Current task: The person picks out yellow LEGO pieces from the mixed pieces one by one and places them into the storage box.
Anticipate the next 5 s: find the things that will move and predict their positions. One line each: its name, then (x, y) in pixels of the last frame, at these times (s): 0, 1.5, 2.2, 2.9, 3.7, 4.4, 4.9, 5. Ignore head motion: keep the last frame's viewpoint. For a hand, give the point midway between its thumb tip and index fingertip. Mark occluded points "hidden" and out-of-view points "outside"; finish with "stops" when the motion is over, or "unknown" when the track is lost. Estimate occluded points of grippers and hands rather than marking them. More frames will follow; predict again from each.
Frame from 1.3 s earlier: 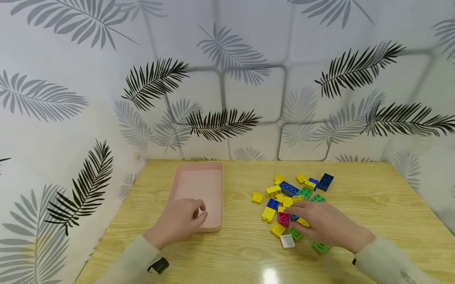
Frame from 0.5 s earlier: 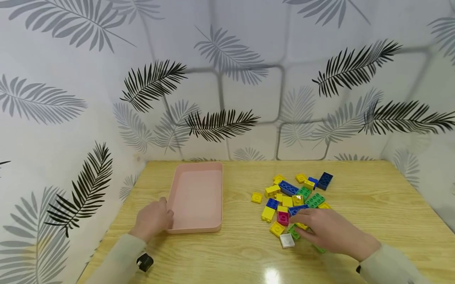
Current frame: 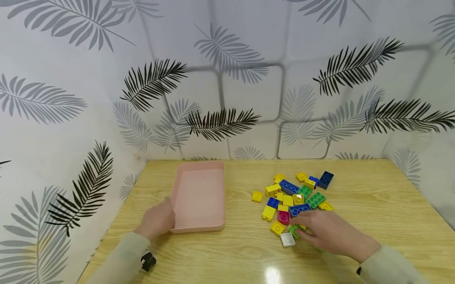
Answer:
pink storage tray: (199, 196) (228, 196) (230, 197) stops
flat square yellow LEGO piece: (278, 228) (278, 228) (274, 230) (275, 228) (244, 201) (234, 193) stops
left hand: (176, 203) (202, 201) stops
right hand: (288, 222) (284, 231) (269, 226) (269, 223) (240, 199) (232, 192) (235, 194) (238, 194)

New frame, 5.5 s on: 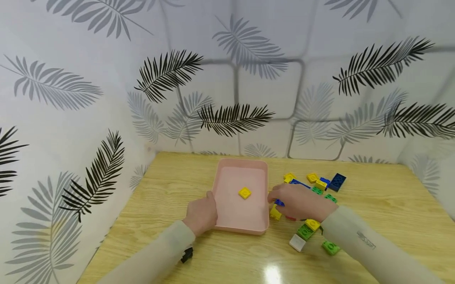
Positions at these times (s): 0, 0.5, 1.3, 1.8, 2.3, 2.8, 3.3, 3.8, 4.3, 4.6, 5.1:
tall yellow LEGO brick: (276, 213) (276, 213) (275, 216) (275, 205) (254, 201) (239, 206) (235, 213) stops
right hand: (269, 200) (273, 208) (271, 211) (269, 202) (250, 198) (237, 202) (232, 210) (253, 202) (283, 207) (296, 215) (305, 222)

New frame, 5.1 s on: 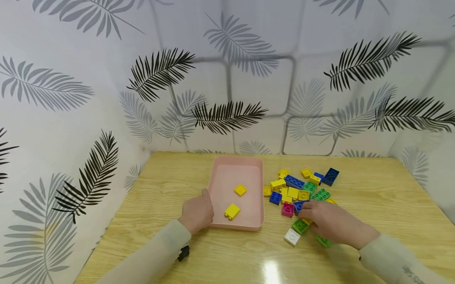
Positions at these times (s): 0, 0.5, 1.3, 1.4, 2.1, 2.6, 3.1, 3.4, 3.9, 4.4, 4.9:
flat square yellow LEGO piece: (307, 220) (301, 216) (293, 210) hidden hidden hidden (251, 207) stops
right hand: (300, 216) (298, 217) (288, 207) (281, 204) (247, 196) (246, 203) (251, 200) (261, 190) (273, 186) (271, 183) (269, 185)

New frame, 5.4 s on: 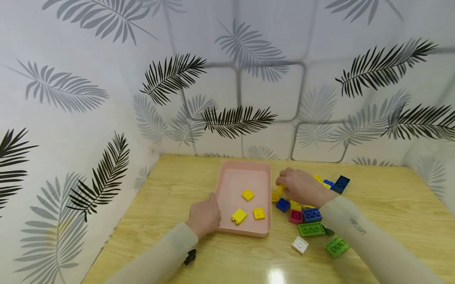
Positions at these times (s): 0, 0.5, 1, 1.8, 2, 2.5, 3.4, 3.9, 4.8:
rectangular yellow LEGO brick: (281, 189) (262, 190) (241, 195) (231, 204) stops
flat square yellow LEGO piece: (275, 196) (275, 196) (275, 196) (275, 196) (275, 196) (275, 196) (275, 196) (275, 195) (273, 183)
right hand: (277, 184) (259, 185) (238, 191) (230, 197) (235, 195) (256, 192) (272, 194) (270, 195) (267, 182)

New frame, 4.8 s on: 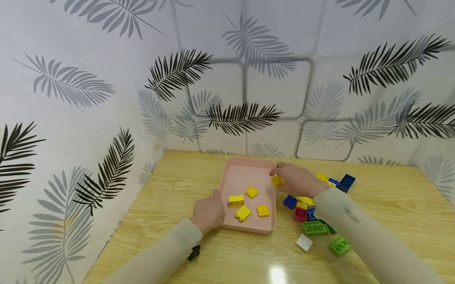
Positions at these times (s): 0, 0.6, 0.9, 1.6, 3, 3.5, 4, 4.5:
flat square yellow LEGO piece: (277, 181) (259, 177) (257, 178) (260, 185) stops
right hand: (271, 180) (255, 177) (253, 177) (261, 178) (292, 195) (292, 196) (291, 196) (288, 190)

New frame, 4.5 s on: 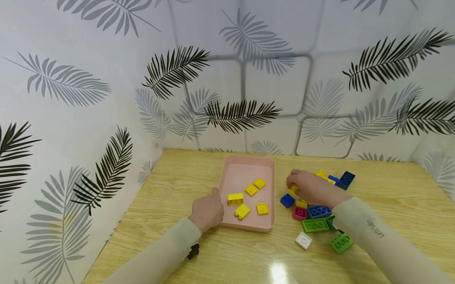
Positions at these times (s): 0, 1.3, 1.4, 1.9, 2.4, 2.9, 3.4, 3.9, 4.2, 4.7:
small yellow LEGO brick: (294, 189) (254, 219) stops
right hand: (288, 188) (251, 215) (250, 216) (252, 215) (265, 203) (289, 197) (295, 199) (297, 196) stops

